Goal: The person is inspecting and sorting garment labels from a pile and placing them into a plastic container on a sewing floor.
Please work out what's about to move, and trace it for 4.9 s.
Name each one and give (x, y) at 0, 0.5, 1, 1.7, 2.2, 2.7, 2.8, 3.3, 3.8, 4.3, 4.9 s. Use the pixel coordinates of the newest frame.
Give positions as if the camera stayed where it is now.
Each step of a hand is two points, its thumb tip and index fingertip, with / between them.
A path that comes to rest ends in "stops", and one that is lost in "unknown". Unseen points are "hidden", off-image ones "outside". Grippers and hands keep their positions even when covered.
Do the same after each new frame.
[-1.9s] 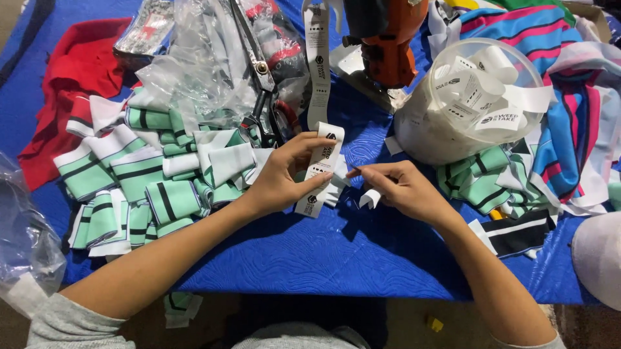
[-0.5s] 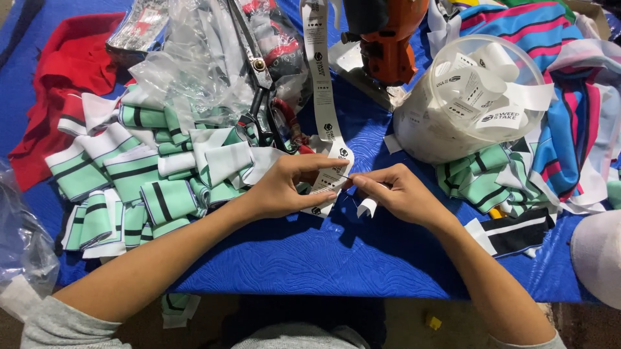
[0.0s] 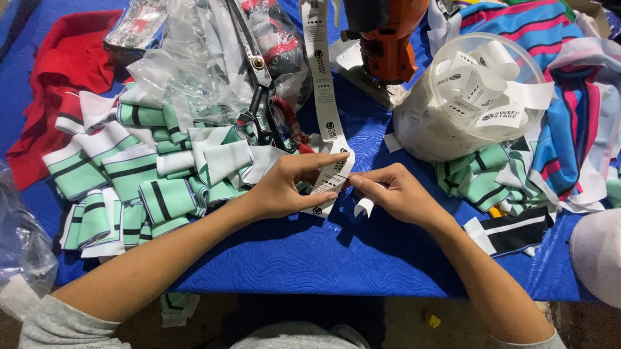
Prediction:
left hand: (335, 196)/(349, 154) (336, 197)/(350, 153) (337, 198)/(350, 153) (336, 198)/(350, 154) (336, 199)/(349, 155) (334, 200)/(349, 155) (335, 200)/(350, 156) (337, 201)/(352, 156) (337, 200)/(352, 154) (337, 201)/(352, 154) (334, 193)/(341, 141)
right hand: (350, 179)/(335, 177) (348, 179)/(335, 180) (348, 181)/(334, 180) (347, 180)/(334, 180) (349, 180)/(336, 183) (346, 180)/(334, 188) (345, 179)/(334, 190) (341, 177)/(334, 193) (342, 178)/(332, 191) (343, 179)/(333, 186) (350, 169)/(353, 194)

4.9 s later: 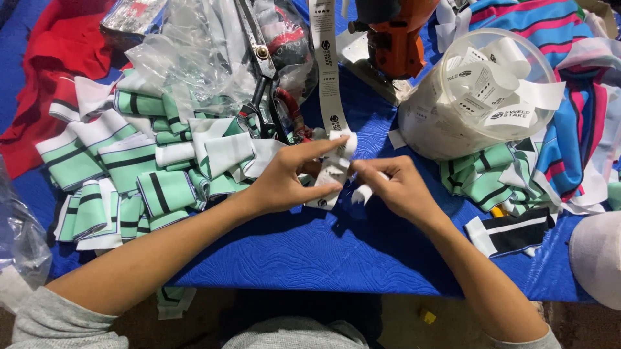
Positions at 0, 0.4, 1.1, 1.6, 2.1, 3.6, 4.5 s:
long white printed label strip: (332, 109) (328, 83) (333, 82) (336, 113) (326, 107) (329, 131) (327, 114)
thread snips wrapped in white cloth: (363, 184) (372, 143) (372, 143) (372, 143) (372, 143) (360, 199) (359, 164)
short white printed label piece: (330, 184) (329, 172) (513, 78) hidden hidden hidden hidden
left hand: (338, 188)/(347, 135) (329, 168)/(324, 117) (336, 167)/(338, 128) (344, 237)/(371, 194) (324, 161)/(323, 157) (314, 158)/(318, 141) (318, 145)/(324, 136)
right hand: (355, 164)/(357, 190) (344, 177)/(359, 160) (519, 89)/(524, 79) (442, 106)/(469, 155) (457, 98)/(485, 104) (326, 220)/(337, 212) (356, 149)/(339, 150)

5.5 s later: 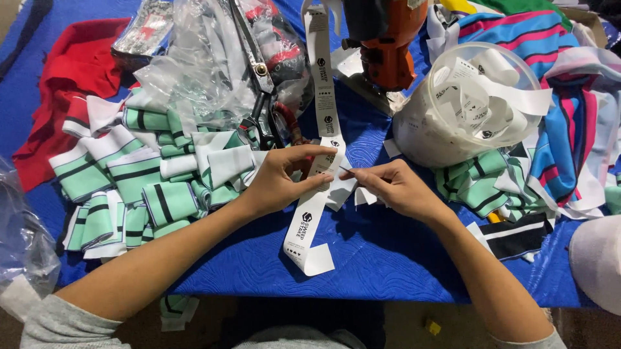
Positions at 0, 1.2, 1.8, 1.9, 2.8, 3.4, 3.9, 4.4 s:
thread snips wrapped in white cloth: (363, 184) (355, 192) (355, 192) (355, 193) (353, 192) (351, 192) stops
left hand: (330, 178)/(337, 150) (331, 192)/(342, 154) stops
right hand: (356, 174)/(340, 174) (345, 180)/(335, 196) (345, 180)/(334, 193) (344, 179)/(334, 194) (343, 183)/(332, 190) (341, 182)/(329, 184) (337, 182)/(333, 200) (337, 183)/(337, 202)

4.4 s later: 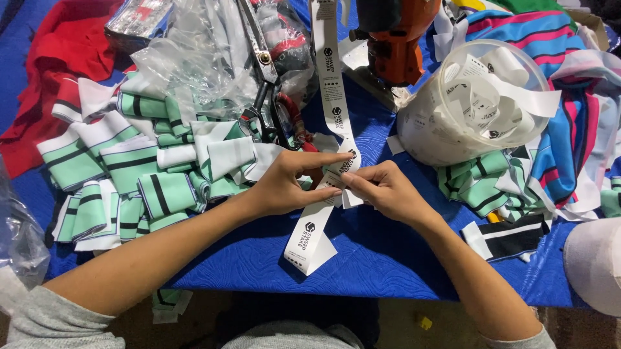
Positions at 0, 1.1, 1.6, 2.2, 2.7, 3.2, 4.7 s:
long white printed label strip: (341, 131) (329, 78) (332, 83) (332, 83) (332, 83) (332, 83) (331, 89)
thread snips wrapped in white cloth: (351, 187) (374, 160) stops
longer white printed label piece: hidden (322, 208) (350, 178) (341, 173) (360, 157) (358, 158) (497, 99)
left hand: (337, 192)/(352, 152) (337, 172)/(338, 124) (346, 199)/(354, 159) (341, 184)/(340, 156) (339, 175)/(339, 171) (335, 173)/(342, 163) (341, 202)/(358, 169)
right hand: (341, 178)/(340, 197) (339, 178)/(348, 165) (379, 148)/(407, 133) (339, 185)/(337, 183) (360, 161)/(364, 147) (368, 156)/(372, 148) (500, 104)/(500, 100)

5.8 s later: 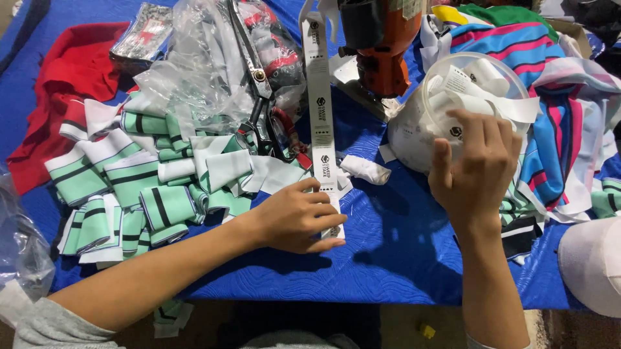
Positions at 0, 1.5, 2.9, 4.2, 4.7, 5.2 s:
thread snips wrapped in white cloth: (365, 170) (365, 170) (358, 180) (350, 191) stops
left hand: (344, 244)/(341, 222) (324, 170)/(315, 131) (319, 164)/(324, 143) (330, 191)/(339, 164) stops
right hand: (440, 142)/(449, 116) (329, 199)/(328, 195) (354, 165)/(352, 189) (341, 183)/(327, 185) stops

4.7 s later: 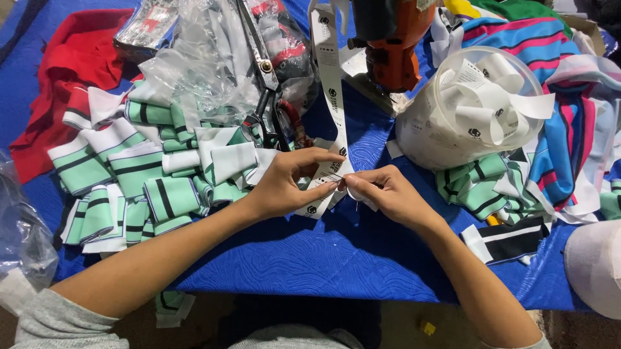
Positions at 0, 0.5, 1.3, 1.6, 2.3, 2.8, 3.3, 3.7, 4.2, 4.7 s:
right hand: (346, 179)/(332, 181) (346, 179)/(332, 180) (347, 180)/(335, 187) (344, 176)/(343, 201) (344, 175)/(359, 206) stops

